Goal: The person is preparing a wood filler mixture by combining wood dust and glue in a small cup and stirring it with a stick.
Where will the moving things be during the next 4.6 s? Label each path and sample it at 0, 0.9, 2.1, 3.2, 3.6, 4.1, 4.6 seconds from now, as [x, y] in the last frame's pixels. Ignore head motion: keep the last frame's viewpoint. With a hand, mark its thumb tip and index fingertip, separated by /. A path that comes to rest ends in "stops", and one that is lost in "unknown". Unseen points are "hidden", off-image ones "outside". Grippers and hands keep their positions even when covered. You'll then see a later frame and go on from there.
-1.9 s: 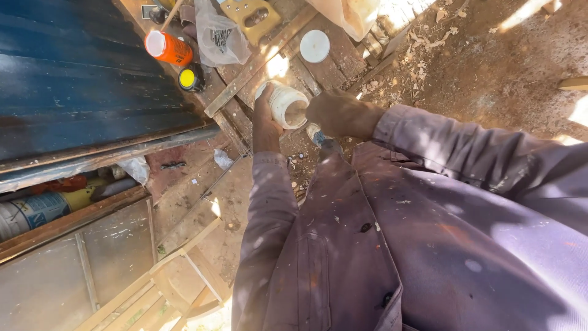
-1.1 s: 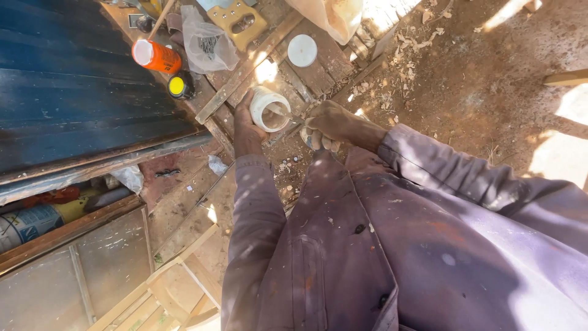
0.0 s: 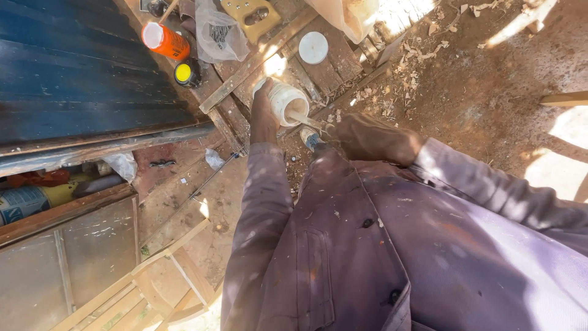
white plastic mixing jar: [286, 102] [287, 102] [249, 98] stops
long metal stirring knife: [312, 124] [330, 120] [310, 74] [320, 97] [286, 100] [270, 111] [272, 109]
orange glue jar: [165, 41] [165, 41] [165, 41] [156, 38] [171, 83] [200, 95] [210, 89]
left hand: [270, 81]/[277, 86] [267, 81]/[275, 86] [236, 89]/[254, 91] [175, 39]/[142, 35] [189, 92]/[152, 65] [210, 110]/[187, 74] [217, 107]/[200, 65]
right hand: [342, 137]/[347, 151] [369, 140]/[365, 147] [345, 104]/[351, 117] [324, 151]/[323, 148] [305, 143]/[305, 145] [294, 141]/[296, 150] [296, 141]/[299, 150]

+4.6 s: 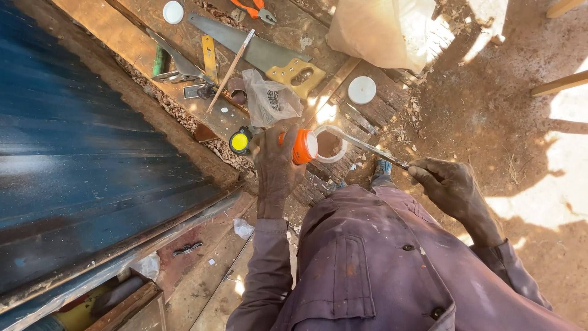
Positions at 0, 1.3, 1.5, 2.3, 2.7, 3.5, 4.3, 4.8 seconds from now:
long metal stirring knife: [369, 148] [373, 152] [372, 152] [366, 162] [353, 168] [360, 163] stops
orange glue jar: [300, 146] [315, 148] [314, 149] [314, 149] [310, 150] [307, 152] [302, 151] [298, 149]
left hand: [302, 163]/[295, 125] [309, 157]/[312, 129] [309, 157]/[312, 128] [313, 166]/[307, 129] [317, 171]/[305, 134] [319, 176]/[293, 127] [314, 172]/[292, 125] [311, 169]/[285, 125]
right hand: [411, 171]/[410, 180] [409, 174]/[409, 179] [408, 177]/[409, 180] [403, 186]/[399, 185] [388, 194]/[384, 190] [388, 184]/[387, 179] [400, 181]/[394, 185] [400, 182]/[398, 188]

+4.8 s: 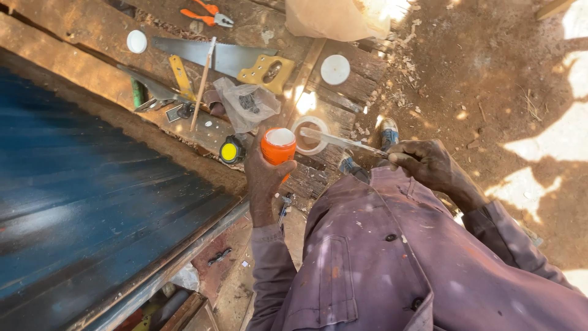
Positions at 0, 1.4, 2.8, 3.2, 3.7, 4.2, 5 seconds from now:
white plastic mixing jar: [311, 135] [311, 135] [350, 122] [347, 115] [337, 122] [341, 112] [327, 115]
long metal stirring knife: [347, 143] [342, 134] [397, 126] [380, 106] [370, 106] [350, 118] [345, 113]
orange glue jar: [278, 148] [204, 137] stops
left hand: [296, 165]/[260, 127] [218, 157]/[192, 161] [332, 109]/[339, 112] [315, 103]/[327, 103] [310, 105]/[322, 108] [319, 95]/[325, 102] [313, 101]/[323, 107]
right hand: [390, 156]/[389, 163] [382, 136]/[382, 139] [435, 108]/[433, 115] [405, 105]/[409, 114] [407, 98]/[400, 98] [369, 119]/[373, 122] [363, 106]/[369, 108]

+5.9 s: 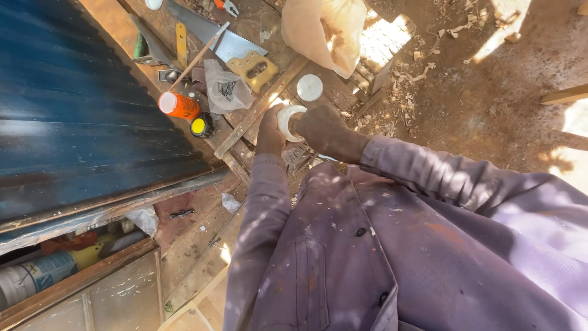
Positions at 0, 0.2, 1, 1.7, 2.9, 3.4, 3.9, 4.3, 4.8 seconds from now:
white plastic mixing jar: [290, 122] [295, 123] [302, 126] [298, 124] [304, 120] [308, 130] [306, 122] stops
long metal stirring knife: hidden hidden [308, 134] [303, 131] [308, 122] [318, 129] [319, 123] [313, 126] hidden
left hand: [284, 103]/[290, 110] [291, 102]/[293, 107] [298, 103]/[301, 111] [291, 101]/[295, 112] [303, 101]/[302, 108] [298, 105]/[301, 114] [299, 99]/[302, 109] [316, 97]/[308, 107] [298, 101]/[303, 109]
right hand: [313, 130]/[314, 133] [314, 128]/[312, 132] [320, 146]/[315, 137] [322, 142]/[321, 145] [330, 130]/[328, 133] [339, 142]/[332, 139] [340, 133]/[338, 137] [335, 137]/[327, 138] [327, 130]/[326, 137]

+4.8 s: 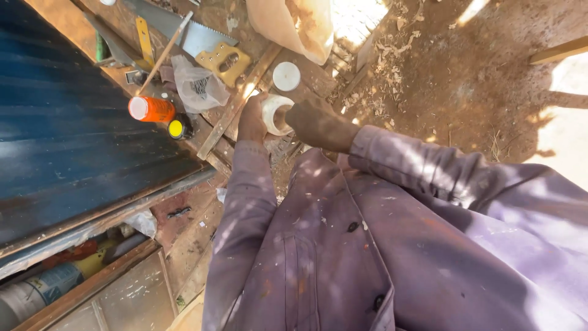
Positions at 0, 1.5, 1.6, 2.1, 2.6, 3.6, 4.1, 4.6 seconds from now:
white plastic mixing jar: [277, 114] [270, 119] [272, 118] [273, 128] [271, 125] [267, 126] [270, 125] [273, 127]
long metal stirring knife: hidden [281, 122] [281, 120] [287, 139] [293, 137] [277, 132] [285, 128] [292, 138]
left hand: [265, 94]/[273, 101] [259, 93]/[266, 106] [256, 94]/[264, 109] [255, 111]/[266, 116] [256, 108]/[265, 113] [260, 108]/[266, 111] stops
right hand: [301, 119]/[302, 127] [305, 135]/[306, 136] [304, 136]/[306, 140] [312, 145]/[302, 150] [325, 135]/[321, 138] [302, 140]/[299, 141] [315, 131]/[308, 136] [326, 134]/[319, 141]

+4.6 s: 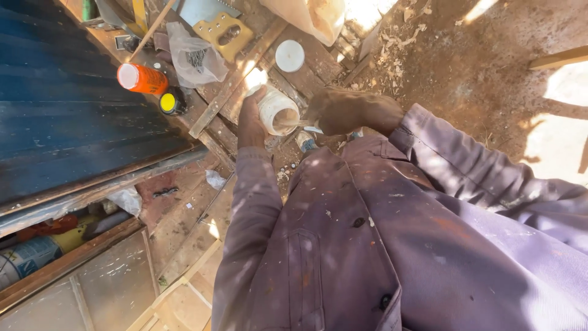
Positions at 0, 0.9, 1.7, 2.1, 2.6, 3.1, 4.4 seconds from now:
long metal stirring knife: [296, 123] [301, 122] [286, 127] [281, 113] [279, 118] [279, 115] [294, 123]
left hand: [266, 84]/[270, 90] [280, 82]/[279, 89] [260, 85]/[274, 97] [260, 84]/[273, 96] [265, 84]/[273, 92] [267, 84]/[273, 90] [276, 86]/[276, 91]
right hand: [331, 121]/[323, 128] [320, 130]/[311, 136] [297, 128]/[299, 138] [303, 124]/[304, 125] [306, 132]/[294, 131] [302, 122]/[294, 124] [315, 130]/[315, 137]

